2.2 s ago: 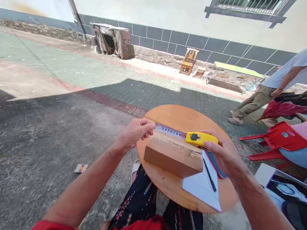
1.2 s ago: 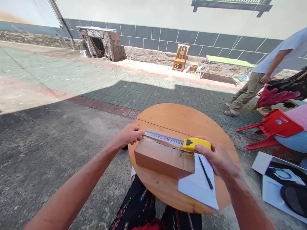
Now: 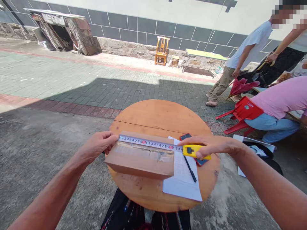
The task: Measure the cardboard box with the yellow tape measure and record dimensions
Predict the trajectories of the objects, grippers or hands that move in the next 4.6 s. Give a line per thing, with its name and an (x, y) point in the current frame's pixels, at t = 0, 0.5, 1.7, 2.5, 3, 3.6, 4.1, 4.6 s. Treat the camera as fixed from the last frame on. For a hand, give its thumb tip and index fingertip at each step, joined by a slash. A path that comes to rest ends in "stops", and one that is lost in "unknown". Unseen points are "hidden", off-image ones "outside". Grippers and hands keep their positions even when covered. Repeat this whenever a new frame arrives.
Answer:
yellow tape measure: (196, 152) (193, 150) (192, 154) (228, 207) (204, 209) (179, 212) (190, 208) hidden
brown cardboard box: (141, 157) (141, 157) (141, 157) (137, 146) (135, 144) (136, 144) (134, 132) (136, 135)
left hand: (120, 137)/(113, 144) (120, 137)/(113, 144) (121, 151)/(119, 137) (120, 163)/(120, 153) (119, 161)/(118, 153) (119, 159)/(118, 151) (116, 120)/(118, 122) (133, 140)/(129, 123)
right hand: (197, 156)/(181, 145) (193, 153)/(177, 149) (190, 153)/(178, 149) (226, 192)/(199, 178) unknown

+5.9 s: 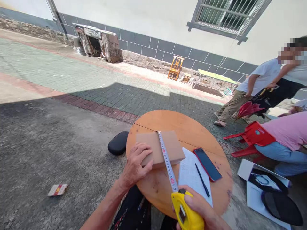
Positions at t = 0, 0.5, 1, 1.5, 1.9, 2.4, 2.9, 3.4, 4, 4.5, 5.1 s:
yellow tape measure: (187, 211) (187, 212) (196, 226) outside outside outside (175, 150) (165, 139) stops
black pen: (202, 180) (202, 180) (202, 180) (202, 180) (202, 180) (202, 180) (202, 180) (202, 180) (202, 180) (221, 197) outside
left hand: (150, 159)/(153, 153) (151, 159)/(153, 153) (148, 150)/(150, 142) (144, 157)/(143, 153) (173, 214)/(179, 207) (160, 180)/(168, 166) (152, 165)/(160, 158) (153, 163)/(158, 156) (160, 185)/(166, 183) (177, 200)/(181, 200) (177, 201)/(181, 199)
right hand: (185, 195)/(175, 193) (183, 195)/(175, 192) (194, 220)/(180, 199) unknown

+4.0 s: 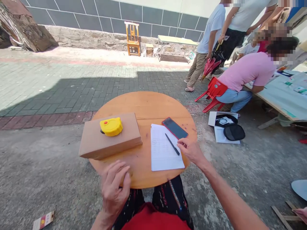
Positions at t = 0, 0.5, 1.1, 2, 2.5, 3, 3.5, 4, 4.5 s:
black pen: (172, 144) (187, 151) (212, 189) hidden hidden hidden (182, 155) (178, 158) (181, 156)
left hand: (124, 171)/(128, 167) (149, 173)/(152, 171) (150, 173)/(153, 170) (158, 165)/(159, 156) (157, 165)/(159, 157) (157, 164)/(159, 158) (158, 164)/(159, 158) (158, 164)/(158, 156) (156, 164)/(153, 148)
right hand: (178, 143)/(176, 144) (188, 147)/(183, 142) (210, 187)/(205, 186) (177, 135)/(180, 127) (181, 133)/(185, 127) (182, 133)/(185, 127) (182, 156)/(178, 155) (183, 156)/(179, 157) (184, 154)/(180, 155)

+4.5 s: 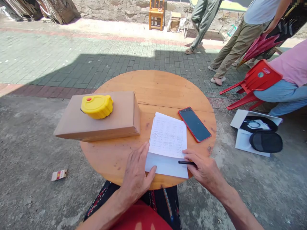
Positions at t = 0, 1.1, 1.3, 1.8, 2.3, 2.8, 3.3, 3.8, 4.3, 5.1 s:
black pen: (187, 163) (195, 155) (195, 155) (201, 148) (213, 146) (213, 139) (214, 138) (214, 141) (210, 145) (221, 137)
stapled white paper sheets: (167, 145) (167, 145) (167, 146) (170, 146) (170, 145) stops
left hand: (151, 164)/(149, 145) (148, 163)/(153, 152) (149, 163)/(155, 154) (151, 165)/(156, 157) (152, 165)/(156, 158) (151, 164)/(156, 157) (151, 163)/(156, 157) (150, 163)/(156, 157) (151, 164)/(156, 157) (158, 135)/(158, 119)
right hand: (192, 161)/(185, 161) (187, 151)/(185, 153) (187, 151)/(186, 154) (191, 147)/(193, 152) (201, 141)/(204, 143) (206, 130)/(209, 133) (206, 129)/(208, 132) (204, 133)/(205, 136) (200, 139)/(200, 141) (211, 132)/(211, 133)

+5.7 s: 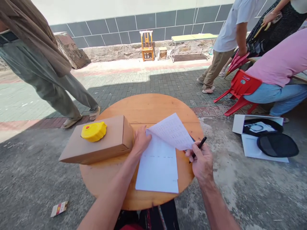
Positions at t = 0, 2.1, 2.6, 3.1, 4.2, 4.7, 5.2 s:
black pen: (198, 149) hidden hidden outside outside outside outside
stapled white paper sheets: (161, 155) outside outside outside outside outside outside
left hand: (149, 136)/(147, 126) outside outside outside outside outside outside

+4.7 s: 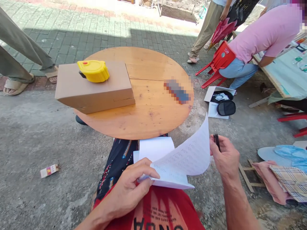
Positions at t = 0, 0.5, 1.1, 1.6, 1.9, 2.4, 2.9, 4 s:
black pen: (217, 142) (201, 166) (172, 207) (182, 220) (203, 221) (190, 147) (183, 134) hidden
stapled white paper sheets: (174, 161) (171, 159) (157, 168) (157, 173) (152, 185) (152, 199) (158, 183) (151, 163)
left hand: (151, 176)/(159, 182) (150, 176)/(153, 180) (141, 203)/(151, 182) outside/(155, 203) (145, 221)/(152, 206) (137, 186)/(151, 176) (146, 166)/(159, 159) (142, 167)/(154, 150)

